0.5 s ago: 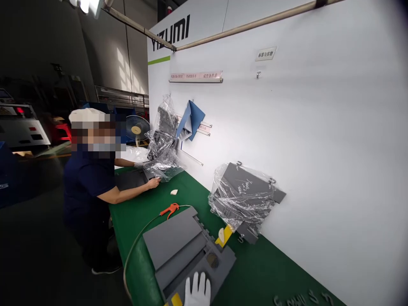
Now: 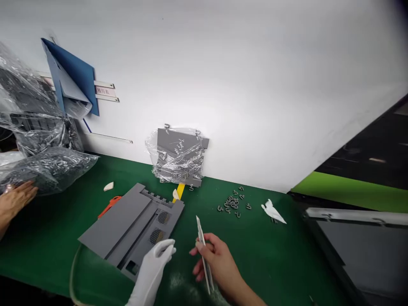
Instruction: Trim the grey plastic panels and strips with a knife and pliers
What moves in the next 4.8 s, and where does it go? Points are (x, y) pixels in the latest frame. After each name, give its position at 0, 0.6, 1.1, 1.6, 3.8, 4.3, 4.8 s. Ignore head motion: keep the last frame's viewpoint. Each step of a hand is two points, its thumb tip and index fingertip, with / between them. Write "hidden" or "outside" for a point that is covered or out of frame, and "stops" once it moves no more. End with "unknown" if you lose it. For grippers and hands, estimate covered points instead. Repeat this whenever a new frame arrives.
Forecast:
slim silver utility knife: (204, 253) (179, 282) (186, 291) (189, 292) hidden (208, 300) (198, 277)
left hand: (170, 243)/(171, 244) (173, 250)/(175, 254) (156, 252)/(160, 237) outside outside (118, 258)/(125, 255) unknown
right hand: (197, 240)/(196, 244) (171, 279)/(168, 278) (183, 285)/(179, 292) outside unknown

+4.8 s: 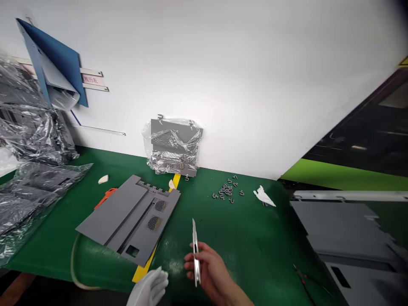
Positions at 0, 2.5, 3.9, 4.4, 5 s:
grey plastic panel with vents: (354, 251) hidden (231, 240) stops
slim silver utility knife: (196, 252) hidden (292, 231) stops
red and black cutting pliers: (307, 281) (307, 281) (296, 285) outside (282, 301)

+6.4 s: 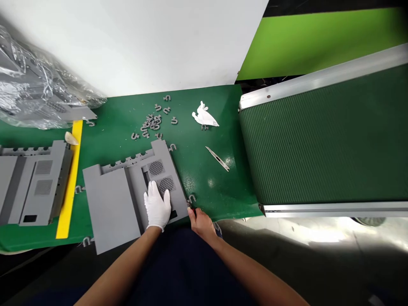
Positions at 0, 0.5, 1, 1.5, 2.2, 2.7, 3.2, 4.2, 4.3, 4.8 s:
red and black cutting pliers: (193, 211) (193, 210) (193, 210) (192, 210) (203, 205) (207, 213) (204, 214) (235, 212) (235, 210) (198, 179)
cream-handled utility knife: hidden hidden hidden (41, 290) (41, 290) (61, 238) (55, 231) (205, 168) (208, 166) (215, 175)
left hand: (166, 190)/(153, 181) (168, 190)/(155, 181) (168, 190)/(155, 180) (169, 190)/(155, 180) (158, 194)/(149, 182) (74, 237)/(69, 237) (71, 230)/(74, 234) (206, 173)/(207, 174) (211, 173)/(209, 169) (160, 139)/(155, 136)
right hand: (190, 211)/(192, 215) (191, 210)/(195, 215) (187, 209)/(194, 214) (183, 209)/(195, 214) (197, 201)/(202, 211) (202, 209)/(209, 216) (199, 211)/(206, 216) (223, 207)/(224, 215) (224, 205)/(223, 212) (191, 177)/(192, 185)

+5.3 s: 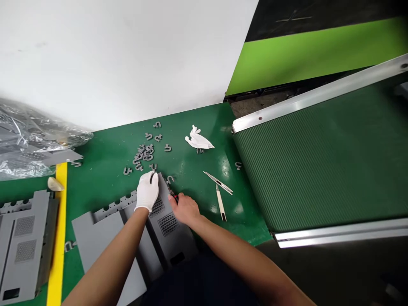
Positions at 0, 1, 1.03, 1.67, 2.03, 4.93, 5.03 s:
grey plastic panel with vents: (135, 242) (132, 240) (132, 240) (135, 237) (135, 237) (146, 248) (142, 250)
red and black cutting pliers: (175, 198) (171, 191) (172, 190) (173, 190) (174, 190) (220, 243) (222, 237)
left hand: (156, 174)/(156, 172) (158, 175)/(158, 173) (158, 175)/(158, 173) (159, 174)/(159, 173) (158, 174)/(159, 173) (164, 256)/(163, 247) (167, 220)/(161, 210)
right hand: (170, 195)/(179, 200) (166, 188)/(177, 196) (166, 188)/(177, 196) (166, 187)/(178, 197) (167, 186)/(177, 198) (221, 258)/(212, 242) (222, 250)/(215, 239)

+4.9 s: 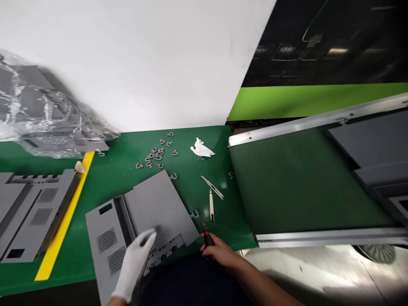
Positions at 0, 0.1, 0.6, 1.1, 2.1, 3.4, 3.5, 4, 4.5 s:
grey plastic panel with vents: (140, 234) (139, 232) (142, 229) (126, 245) (122, 248) (121, 247) (121, 245) (120, 247) (121, 251)
red and black cutting pliers: (207, 239) (209, 235) (201, 227) (185, 222) (184, 216) (182, 215) (182, 215) (183, 213) (183, 200)
left hand: (157, 234)/(157, 231) (165, 205)/(162, 199) (173, 173)/(165, 172) (146, 179)/(137, 182) stops
right hand: (206, 252)/(200, 238) (208, 244)/(204, 236) (197, 231)/(202, 229) (180, 224)/(188, 222) (178, 218)/(186, 220) (171, 216)/(187, 218) (172, 216)/(188, 218) (176, 213)/(189, 218) (174, 200)/(185, 208)

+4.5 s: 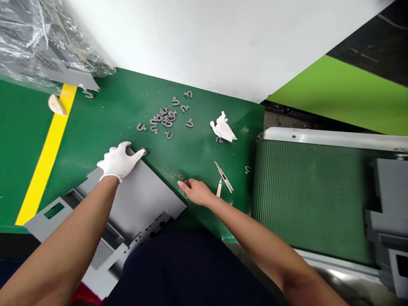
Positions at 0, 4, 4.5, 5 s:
grey plastic panel with vents: (112, 223) (68, 283) (76, 280) (66, 303)
red and black cutting pliers: (187, 184) (179, 204) stops
cream-handled utility knife: (219, 188) (186, 241) (89, 160) (94, 151)
left hand: (146, 150)/(132, 147) (17, 93)/(34, 134) (41, 103)/(79, 137) (36, 108)/(78, 142)
right hand: (179, 182)/(187, 191) (179, 262)/(176, 231) (37, 173)/(121, 201) (42, 166)/(130, 177)

